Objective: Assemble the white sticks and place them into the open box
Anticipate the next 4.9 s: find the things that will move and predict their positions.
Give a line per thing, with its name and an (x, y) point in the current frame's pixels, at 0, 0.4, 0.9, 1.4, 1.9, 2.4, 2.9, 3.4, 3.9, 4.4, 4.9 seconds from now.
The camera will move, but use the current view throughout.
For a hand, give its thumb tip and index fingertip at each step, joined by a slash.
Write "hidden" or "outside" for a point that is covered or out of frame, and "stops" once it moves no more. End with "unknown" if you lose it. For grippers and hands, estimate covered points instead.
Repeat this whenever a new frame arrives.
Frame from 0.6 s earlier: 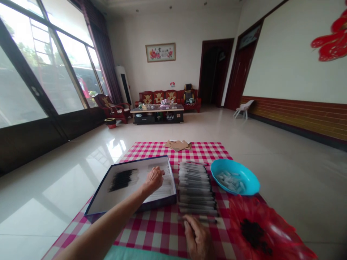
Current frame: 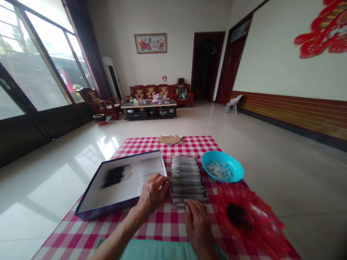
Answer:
translucent white pen barrel: (189, 208) (182, 208) (178, 206) (177, 204) (165, 213) (166, 215) stops
left hand: (167, 181)/(170, 181) (176, 214)/(182, 210) (173, 214)/(179, 211) (169, 210)/(174, 205) (173, 212)/(176, 213) (175, 214)/(176, 213) (175, 213)/(174, 216) (175, 213)/(174, 215) (175, 213)/(174, 216) (175, 214)/(174, 218) (176, 215)/(174, 220)
right hand: (189, 208)/(184, 201) (187, 212)/(180, 208) (181, 212)/(177, 204) (189, 203)/(189, 199) (180, 207)/(181, 209) (181, 209)/(180, 206) (181, 210)/(179, 208) (182, 210)/(179, 203) (183, 209)/(180, 202) (184, 208)/(181, 205) (182, 209)/(181, 208)

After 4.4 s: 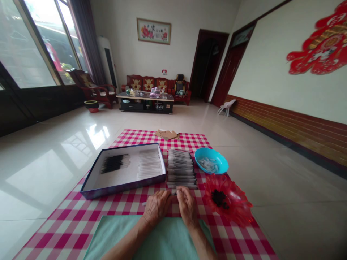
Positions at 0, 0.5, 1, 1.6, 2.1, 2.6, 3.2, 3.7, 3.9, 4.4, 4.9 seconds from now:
translucent white pen barrel: (164, 196) (163, 197) (161, 198) (161, 199) (161, 198) (159, 198) (160, 198) (160, 199) (158, 199) (155, 199) (142, 188)
thin black ink refill: hidden hidden hidden hidden hidden hidden hidden hidden (181, 193) (178, 194) (170, 175)
left hand: (171, 196)/(169, 199) (171, 197)/(169, 201) (171, 196)/(169, 200) (171, 196)/(169, 200) (171, 195)/(170, 198) (170, 194)/(169, 197) (170, 195)/(170, 197) (173, 198)/(174, 196) (171, 198)/(175, 194) (172, 198)/(175, 196) (159, 182)/(160, 183)
right hand: (179, 191)/(176, 189) (178, 192)/(176, 192) (177, 195)/(175, 192) (178, 196)/(175, 192) (181, 197)/(175, 190) (183, 185)/(181, 182) (187, 190)/(183, 186) (179, 195)/(178, 195) (198, 188)/(196, 188) (194, 190)/(193, 189) (185, 191)/(184, 187)

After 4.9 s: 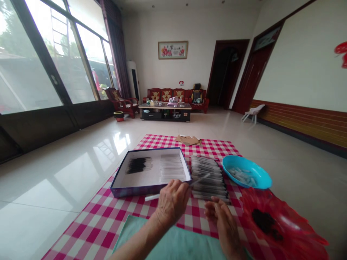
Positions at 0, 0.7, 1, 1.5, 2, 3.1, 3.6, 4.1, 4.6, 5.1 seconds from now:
translucent white pen barrel: (168, 192) (121, 169) (167, 190) (192, 199) (192, 204) (197, 207) (197, 207) (190, 204) (194, 203) (195, 201)
small translucent pen tip: hidden hidden hidden hidden hidden (209, 203) (212, 201) (214, 199) (210, 202) (242, 173)
thin black ink refill: (198, 180) (138, 168) (136, 173) stops
left hand: (185, 188)/(186, 189) (140, 168)/(138, 171) (184, 191)/(193, 184) (185, 184)/(184, 182) (194, 203)/(197, 201) (205, 209)/(205, 213) (204, 209)/(202, 211) (197, 201)/(196, 207) (200, 199)/(199, 205) (197, 198)/(202, 198)
right hand: (216, 203)/(213, 199) (214, 203)/(209, 201) (209, 205)/(205, 202) (204, 208)/(199, 204) (208, 206)/(204, 203) (212, 202)/(205, 199) unknown

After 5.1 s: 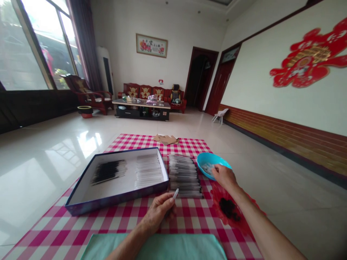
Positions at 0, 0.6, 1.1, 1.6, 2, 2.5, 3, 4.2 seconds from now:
translucent white pen barrel: (171, 202) (170, 207) (148, 164) (153, 165) hidden hidden hidden hidden
translucent white pen barrel: hidden hidden hidden (186, 194) (183, 198) (179, 198) (179, 195) (158, 209)
left hand: (174, 198)/(178, 197) (175, 203)/(176, 205) (153, 166)/(155, 165) (157, 166)/(159, 164) (175, 208)/(180, 207) (171, 203)/(174, 192) (169, 200)/(172, 197) (174, 206)/(176, 205)
right hand: (212, 168)/(212, 171) (183, 203)/(180, 198) (181, 204)/(176, 202) (189, 202)/(184, 194) (189, 199)/(184, 194) (183, 201)/(178, 196) (195, 196)/(196, 186) (189, 198)/(186, 192)

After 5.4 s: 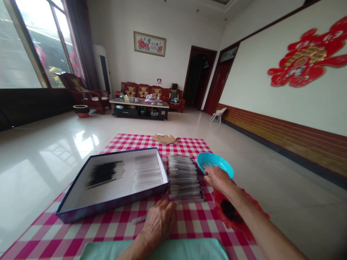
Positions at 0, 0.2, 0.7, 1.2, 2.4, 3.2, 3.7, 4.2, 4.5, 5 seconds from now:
translucent white pen barrel: (153, 214) (154, 214) (156, 215) (157, 214) (83, 180) (124, 190) (177, 220) (171, 209) (166, 208) (171, 215)
thin black ink refill: hidden hidden hidden (180, 206) (112, 175) hidden hidden hidden hidden hidden
left hand: (171, 210)/(174, 211) (172, 209)/(175, 211) (172, 211)/(175, 215) (172, 212)/(177, 208) (110, 177)/(109, 183) (143, 189)/(143, 192) outside (158, 218)/(167, 209) (175, 209)/(176, 211) (176, 210)/(178, 215)
right hand: (208, 178)/(208, 180) (226, 188)/(223, 189) (179, 206)/(174, 201) (188, 202)/(184, 199) (189, 201)/(184, 197) (187, 203)/(180, 202) (183, 212)/(175, 209) (184, 204)/(182, 204) (183, 204)/(179, 207) (187, 202)/(184, 212)

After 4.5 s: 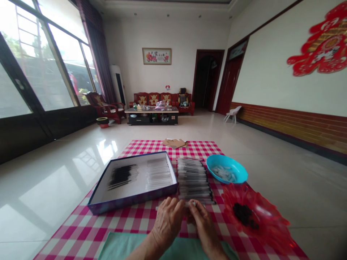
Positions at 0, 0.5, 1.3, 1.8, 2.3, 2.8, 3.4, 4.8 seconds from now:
translucent white pen barrel: (175, 207) (180, 213) (181, 208) (181, 213) (182, 210) (179, 218) (180, 211) (175, 213)
small translucent pen tip: (192, 204) (190, 206) (192, 201) (192, 205) (194, 203) (192, 208) (190, 204) (220, 168)
left hand: (183, 208)/(184, 210) (185, 210)/(187, 214) (183, 208)/(185, 213) (191, 211)/(186, 216) (187, 210)/(188, 214) (187, 214)/(184, 222) (188, 211)/(187, 217) (180, 200)/(181, 206)
right hand: (190, 203)/(187, 206) (194, 201)/(192, 210) (191, 201)/(189, 207) (194, 203)/(190, 208) (192, 202)/(187, 200) (193, 206)/(187, 205) (192, 203)/(188, 201) (219, 168)/(217, 167)

